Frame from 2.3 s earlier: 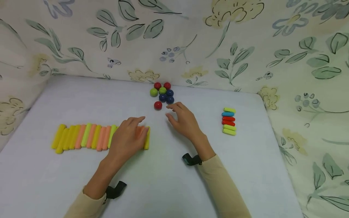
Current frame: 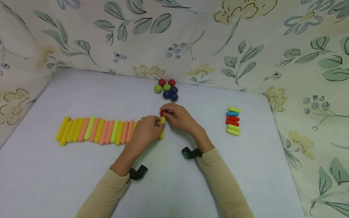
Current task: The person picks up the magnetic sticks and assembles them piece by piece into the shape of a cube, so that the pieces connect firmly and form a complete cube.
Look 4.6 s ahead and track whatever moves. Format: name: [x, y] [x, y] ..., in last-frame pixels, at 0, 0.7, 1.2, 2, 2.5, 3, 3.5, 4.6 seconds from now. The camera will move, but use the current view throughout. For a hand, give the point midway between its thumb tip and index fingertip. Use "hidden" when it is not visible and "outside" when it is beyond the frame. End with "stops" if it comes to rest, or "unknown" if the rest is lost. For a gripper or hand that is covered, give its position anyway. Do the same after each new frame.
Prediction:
long yellow magnetic stick: [162, 128] [161, 128] [164, 126] [166, 125] [167, 126] [168, 126] [168, 126] [194, 131]
red magnetic ball: [164, 113] [163, 113] [166, 112] [166, 110] [167, 112] [168, 112] [168, 112] [194, 117]
dark blue magnetic ball: [174, 97] [174, 97] [174, 98] [169, 142] [166, 141] [167, 141] [167, 141] [194, 147]
long pink magnetic stick: [146, 127] [146, 127] [146, 127] [146, 127] [146, 127] [146, 127] [146, 127] [156, 129]
left hand: [162, 124] [162, 125] [165, 124] [166, 121] [166, 121] [164, 120] [163, 123] [155, 130]
right hand: [161, 113] [167, 105] [173, 98] [169, 143] [165, 143] [172, 125] [167, 121] [194, 127]

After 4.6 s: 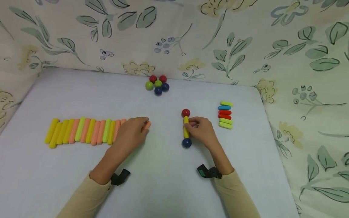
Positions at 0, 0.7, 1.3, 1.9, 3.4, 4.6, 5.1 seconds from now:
long pink magnetic stick: [147, 127] [169, 114] [178, 113] [179, 112] [175, 111] stops
dark blue magnetic ball: [158, 91] [158, 91] [158, 91] [158, 91] [148, 108] [162, 110] [161, 109]
left hand: [147, 127] [171, 115] [179, 112] [180, 111] [154, 107] [166, 112] [166, 110]

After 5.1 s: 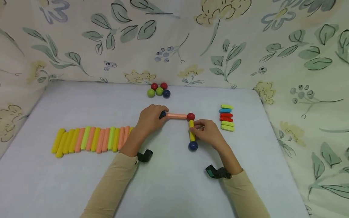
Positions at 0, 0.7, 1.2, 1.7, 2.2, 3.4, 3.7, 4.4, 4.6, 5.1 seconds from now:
long pink magnetic stick: [137, 139] [137, 139] [137, 139] [148, 129] [158, 129] stops
left hand: [168, 115] [161, 113] [137, 130] [149, 129] [158, 123] [158, 122] [159, 124] stops
right hand: [191, 127] [191, 127] [191, 128] [191, 127] [191, 127] [189, 128] [189, 128] [177, 99] [168, 93] [165, 94]

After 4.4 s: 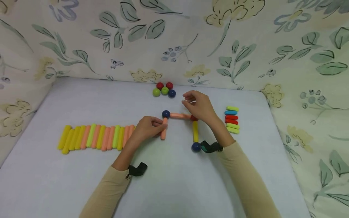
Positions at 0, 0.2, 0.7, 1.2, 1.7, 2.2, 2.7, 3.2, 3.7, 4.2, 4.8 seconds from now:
dark blue magnetic ball: [172, 93] [172, 93] [172, 94] [172, 105] [169, 140] [165, 145] [162, 144] stops
long yellow magnetic stick: hidden hidden hidden hidden hidden hidden hidden hidden hidden [135, 146] [137, 133]
left hand: [164, 125] [164, 126] [165, 126] [164, 126] [164, 126] [164, 126] [164, 125] [163, 126] [164, 125] [154, 121] [138, 137]
right hand: [183, 100] [174, 93] [170, 94] [171, 104] [167, 142] [163, 146] [164, 146] [193, 123] [195, 129] stops

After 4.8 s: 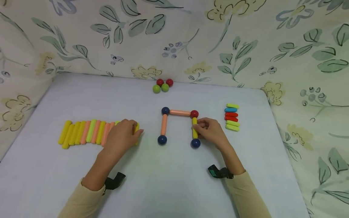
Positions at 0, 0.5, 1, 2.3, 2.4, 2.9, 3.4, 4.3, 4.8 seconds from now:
long yellow magnetic stick: [137, 129] [145, 130] [165, 125] [185, 142] [185, 143] [185, 142] [185, 142] [179, 141] [179, 141]
left hand: [137, 133] [143, 132] [165, 127] [184, 144] [184, 144] [184, 144] [183, 144] [163, 125] [163, 123]

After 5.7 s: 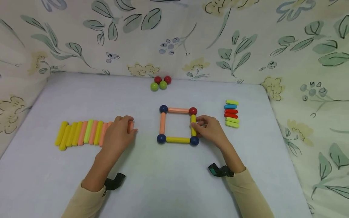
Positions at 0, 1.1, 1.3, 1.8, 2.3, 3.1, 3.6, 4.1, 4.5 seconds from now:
long pink magnetic stick: [131, 127] [179, 122] [179, 123] [178, 124] [174, 120] stops
short lime magnetic stick: [232, 125] [232, 125] [232, 125] [232, 125] [232, 125] [232, 125] [230, 122] [226, 128] [194, 122]
left hand: [133, 126] [177, 123] [175, 126] [174, 128] [164, 112] [162, 123] stops
right hand: [193, 123] [193, 123] [193, 123] [193, 123] [193, 123] [206, 119] [230, 126] [225, 130] [193, 124]

